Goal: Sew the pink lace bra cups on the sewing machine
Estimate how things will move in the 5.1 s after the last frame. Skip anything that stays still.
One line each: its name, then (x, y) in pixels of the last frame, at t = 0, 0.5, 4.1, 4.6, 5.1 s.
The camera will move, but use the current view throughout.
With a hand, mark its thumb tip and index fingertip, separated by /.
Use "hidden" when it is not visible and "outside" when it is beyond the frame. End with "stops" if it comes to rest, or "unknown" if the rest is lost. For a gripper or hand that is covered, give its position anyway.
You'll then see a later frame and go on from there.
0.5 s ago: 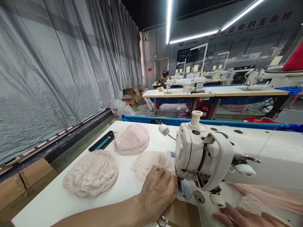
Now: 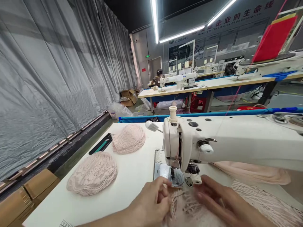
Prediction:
pink lace bra cup: (186, 209) (180, 197) (177, 180) (181, 188) (169, 226)
left hand: (170, 199)/(173, 188) (172, 190)/(172, 190) (169, 181)/(171, 183) (175, 207)/(179, 206) (160, 208)/(152, 190)
right hand: (198, 191)/(198, 190) (191, 192)/(179, 181) unknown

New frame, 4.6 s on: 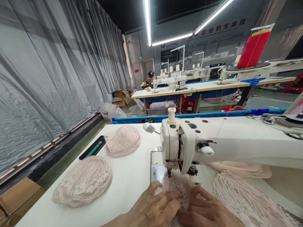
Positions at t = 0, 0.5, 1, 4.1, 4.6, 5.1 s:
pink lace bra cup: (179, 192) outside outside (170, 190) (170, 188) (164, 175)
left hand: (174, 213)/(177, 211) (158, 216)/(149, 197) outside/(178, 205) (164, 209)/(165, 219) (173, 206)/(175, 209) (176, 202)/(170, 196)

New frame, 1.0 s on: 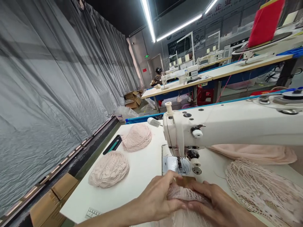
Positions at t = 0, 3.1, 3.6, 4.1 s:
pink lace bra cup: (185, 207) (179, 173) (178, 172) (173, 162)
left hand: (187, 208)/(184, 184) (173, 187)/(175, 196) (181, 186)/(183, 189) (184, 183)/(179, 179)

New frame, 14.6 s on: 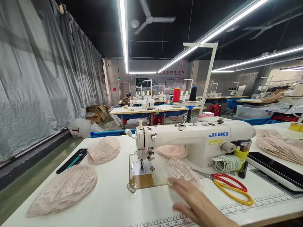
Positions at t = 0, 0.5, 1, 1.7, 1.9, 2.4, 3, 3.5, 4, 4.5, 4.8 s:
pink lace bra cup: (181, 171) (198, 205) outside outside outside outside outside outside outside outside outside
right hand: (176, 208)/(168, 195) outside outside outside outside outside outside outside outside outside outside

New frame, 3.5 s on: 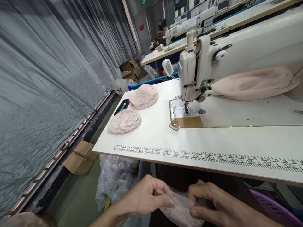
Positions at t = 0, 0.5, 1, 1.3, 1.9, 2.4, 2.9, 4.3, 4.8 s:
pink lace bra cup: (182, 209) (182, 210) (182, 212) (185, 214) (187, 215) (192, 217) (194, 220) (189, 212) (191, 213)
left hand: (177, 202)/(173, 207) (179, 221)/(178, 207) (176, 210)/(177, 210) (177, 217)/(176, 214) (183, 217)/(179, 213) (183, 219)/(177, 214) (187, 219)/(183, 215) (183, 225)/(181, 208) (187, 217)/(183, 217)
right hand: (190, 209)/(197, 215) (194, 210)/(191, 213) (200, 220)/(190, 214) (197, 222)/(197, 225) (201, 217)/(202, 222) (201, 223)/outside (198, 226)/outside (196, 221)/(210, 226) (198, 218)/(213, 224)

